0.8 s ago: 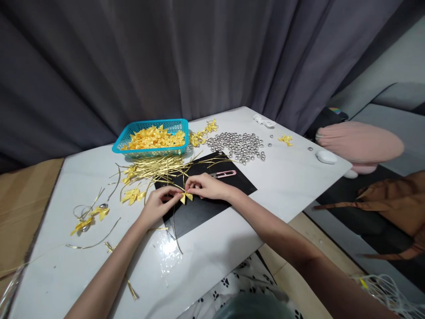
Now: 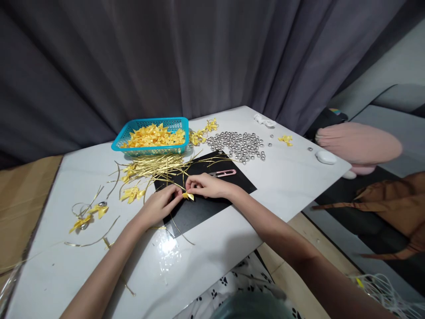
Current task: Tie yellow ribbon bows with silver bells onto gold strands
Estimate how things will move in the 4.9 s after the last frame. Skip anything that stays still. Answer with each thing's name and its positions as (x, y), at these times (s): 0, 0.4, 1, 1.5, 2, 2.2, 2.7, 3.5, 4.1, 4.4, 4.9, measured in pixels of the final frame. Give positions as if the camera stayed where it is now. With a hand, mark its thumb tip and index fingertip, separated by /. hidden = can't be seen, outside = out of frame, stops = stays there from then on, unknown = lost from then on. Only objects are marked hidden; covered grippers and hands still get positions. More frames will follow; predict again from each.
yellow ribbon bow with gold strand: (187, 195) (187, 199) (186, 198) (186, 196) (181, 185) (180, 188) (183, 193) (181, 185) (179, 186) (181, 185) (178, 187)
left hand: (183, 195)/(181, 199) (181, 199)/(181, 204) (182, 195)/(181, 201) (180, 195)/(179, 201) (176, 188)/(176, 192) (175, 188)/(175, 192) (179, 191)/(179, 196) (176, 187)/(175, 191) (175, 187)/(174, 191) (176, 186)/(175, 191) (182, 188)/(180, 191)
right hand: (188, 192)/(189, 192) (190, 195)/(192, 197) (188, 193)/(189, 194) (188, 191)/(191, 193) (177, 191)/(182, 196) (180, 196)/(183, 197) (187, 188)/(182, 186) (180, 186)/(187, 193) (178, 195)/(187, 193) (177, 191)/(182, 196) (179, 194)/(184, 197)

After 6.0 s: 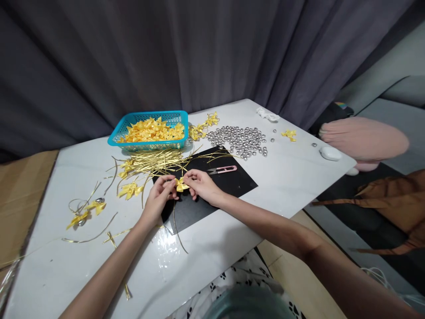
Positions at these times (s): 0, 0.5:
left hand: (179, 180)/(174, 180) (184, 191)/(180, 189)
right hand: (179, 177)/(184, 179) (185, 185)/(179, 185)

